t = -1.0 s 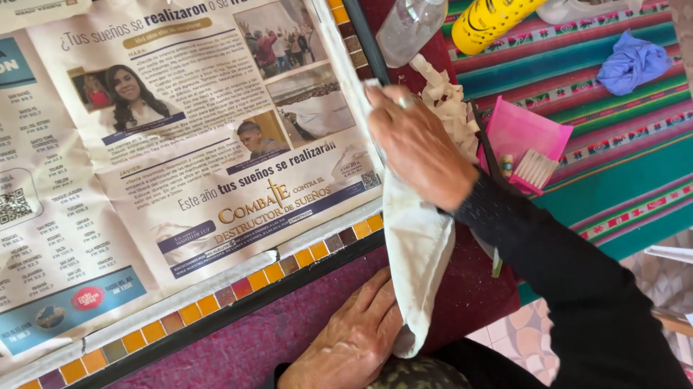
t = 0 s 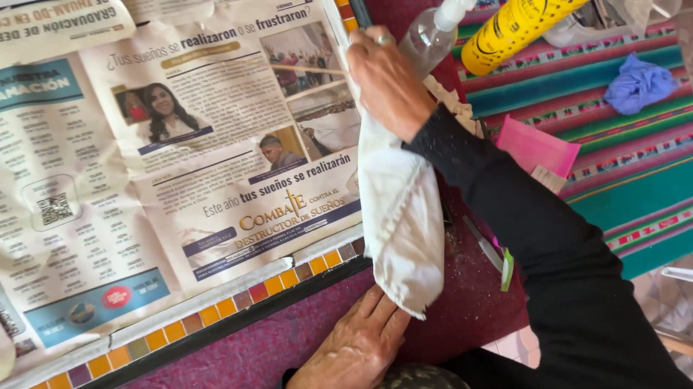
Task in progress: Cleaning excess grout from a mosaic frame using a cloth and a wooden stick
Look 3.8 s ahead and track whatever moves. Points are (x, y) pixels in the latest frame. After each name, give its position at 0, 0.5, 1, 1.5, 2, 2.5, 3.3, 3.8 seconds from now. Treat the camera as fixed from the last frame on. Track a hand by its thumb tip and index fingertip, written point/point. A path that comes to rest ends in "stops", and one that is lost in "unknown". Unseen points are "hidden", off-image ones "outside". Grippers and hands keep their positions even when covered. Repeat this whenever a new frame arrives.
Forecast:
white cloth: (401, 216) (430, 301) (445, 337) (389, 312) (355, 333) (341, 331) stops
thin wooden stick: (316, 70) (342, 163) (374, 279) (441, 289) (529, 303) hidden hidden (415, 195)
left hand: (402, 325)/(416, 297) (392, 330)/(414, 289) (448, 365)/(426, 279) (377, 357)/(402, 323) outside/(401, 317) (217, 383)/(209, 339) (241, 384)/(224, 338) (408, 341)/(414, 318)
right hand: (365, 71)/(359, 75) (420, 191)/(404, 176) (445, 273)/(442, 280) (575, 320)/(512, 329) (480, 222)/(440, 201) (392, 133)/(381, 116) (418, 160)/(429, 136) (417, 248)/(388, 242)

